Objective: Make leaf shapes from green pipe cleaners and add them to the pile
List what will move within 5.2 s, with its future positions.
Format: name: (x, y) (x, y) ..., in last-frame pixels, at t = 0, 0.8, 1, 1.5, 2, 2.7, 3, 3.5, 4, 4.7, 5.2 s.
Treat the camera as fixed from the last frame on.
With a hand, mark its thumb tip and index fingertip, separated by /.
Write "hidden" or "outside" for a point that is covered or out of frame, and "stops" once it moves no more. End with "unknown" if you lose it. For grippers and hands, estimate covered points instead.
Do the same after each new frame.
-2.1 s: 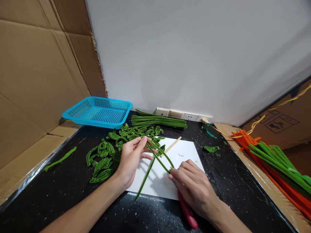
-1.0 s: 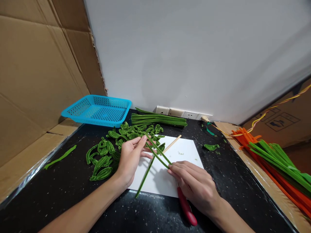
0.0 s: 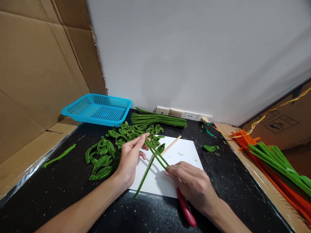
folded green pipe cleaner: (157, 153) (159, 154) (158, 154) (164, 151) (166, 153) (166, 151) (164, 149) (164, 152) (164, 153) (164, 155) (161, 150)
left hand: (148, 135)/(150, 135) (151, 137)/(152, 138) (150, 136)/(152, 140) (153, 138)/(151, 141) (155, 140)/(152, 141) (152, 140)/(152, 140) (149, 139)/(151, 140) (147, 138)/(149, 140) (148, 139)/(151, 141) (150, 139)/(151, 140) (147, 138)/(149, 141)
right hand: (172, 172)/(166, 174) (171, 170)/(167, 172) (171, 170)/(168, 171) (177, 164)/(177, 161) (179, 166)/(178, 161) (181, 159)/(179, 159) (180, 160)/(179, 160) (179, 165)/(179, 164) (179, 167)/(181, 167) (180, 171)/(188, 178) (179, 174)/(189, 178)

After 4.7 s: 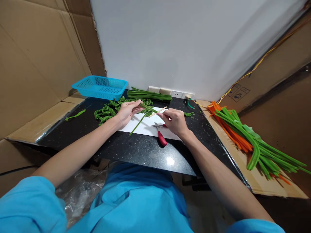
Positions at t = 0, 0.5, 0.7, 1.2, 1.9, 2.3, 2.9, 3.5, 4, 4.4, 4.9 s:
folded green pipe cleaner: (150, 109) (149, 110) (149, 112) (148, 113) (148, 113) (148, 113) (156, 109) (157, 108) (154, 110) (154, 111) (158, 117)
left hand: (141, 101)/(142, 102) (139, 102)/(140, 103) (139, 102)/(141, 104) (141, 103)/(142, 106) (140, 102)/(142, 105) (140, 101)/(142, 104) (145, 104)/(144, 103) (148, 105)/(146, 104) (150, 108)/(148, 108) (154, 114)/(153, 114) (159, 116)/(157, 122)
right hand: (158, 113)/(165, 122) (156, 112)/(164, 119) (156, 153)/(161, 160) (147, 216)/(146, 205) (169, 179)/(164, 180) (195, 92)/(198, 88) (168, 111)/(167, 100) (167, 112)/(165, 112) (162, 113)/(159, 112) (164, 111)/(161, 108) (163, 116)/(156, 110)

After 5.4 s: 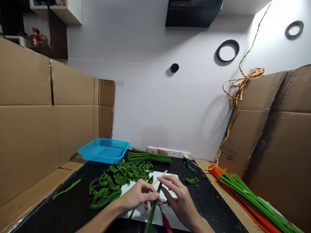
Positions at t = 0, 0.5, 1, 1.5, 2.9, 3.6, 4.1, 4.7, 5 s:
folded green pipe cleaner: (155, 204) (158, 187) (158, 185) (157, 179) (158, 185) (159, 187) stops
left hand: (161, 195)/(160, 202) (153, 176)/(150, 179) (158, 186)/(155, 190) (155, 179)/(151, 185) (158, 184)/(155, 188) (158, 187)/(159, 191) (158, 185)/(155, 191) (159, 192)/(156, 194) (160, 192)/(157, 197)
right hand: (164, 188)/(157, 180) (159, 194)/(154, 180) (162, 181)/(161, 183) (163, 179)/(162, 175) (160, 187)/(155, 184) (161, 189)/(156, 188) (158, 188)/(157, 191) (155, 188)/(157, 196) (158, 188)/(158, 199)

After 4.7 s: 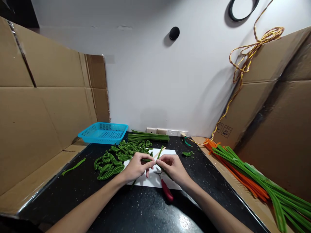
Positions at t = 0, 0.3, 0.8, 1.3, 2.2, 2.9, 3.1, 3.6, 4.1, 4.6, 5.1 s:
left hand: (158, 164)/(156, 165) (159, 163)/(157, 168) (158, 160)/(156, 164) (158, 160)/(153, 167) (156, 164)/(158, 166) (158, 161)/(156, 166) (158, 162)/(156, 168) (155, 161)/(156, 166) (155, 158)/(153, 160) (155, 159)/(155, 161) (156, 161)/(154, 164)
right hand: (155, 160)/(157, 167) (157, 161)/(157, 169) (157, 159)/(157, 166) (160, 164)/(155, 165) (156, 163)/(158, 165) (162, 164)/(156, 162) (162, 166)/(155, 163) (154, 160)/(159, 168) (160, 160)/(158, 162) (162, 161)/(157, 160) (160, 164)/(155, 159)

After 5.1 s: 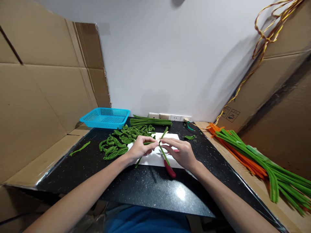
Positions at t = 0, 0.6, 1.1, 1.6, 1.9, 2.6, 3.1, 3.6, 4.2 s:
left hand: (161, 143)/(158, 146) (159, 143)/(158, 146) (160, 145)/(158, 149) (161, 148)/(159, 150) (161, 150)/(159, 150) (160, 145)/(159, 143) (159, 142)/(157, 143) stops
right hand: (164, 146)/(159, 141) (163, 147)/(160, 139) (159, 151)/(157, 140) (159, 151)/(156, 146) (158, 152)/(155, 148) (163, 145)/(161, 142) (162, 147)/(159, 144) (161, 147)/(160, 141) (161, 146)/(160, 141)

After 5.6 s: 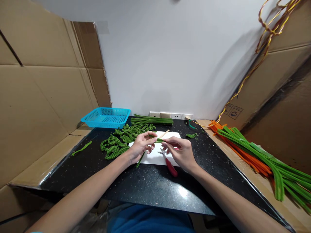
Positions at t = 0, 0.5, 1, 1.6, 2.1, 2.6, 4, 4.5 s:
left hand: (159, 139)/(156, 137) (158, 136)/(158, 132) (158, 138)/(158, 139) (163, 142)/(161, 142) (163, 142)/(161, 144) (163, 141)/(160, 143) (164, 142)/(158, 141) (165, 144)/(160, 140)

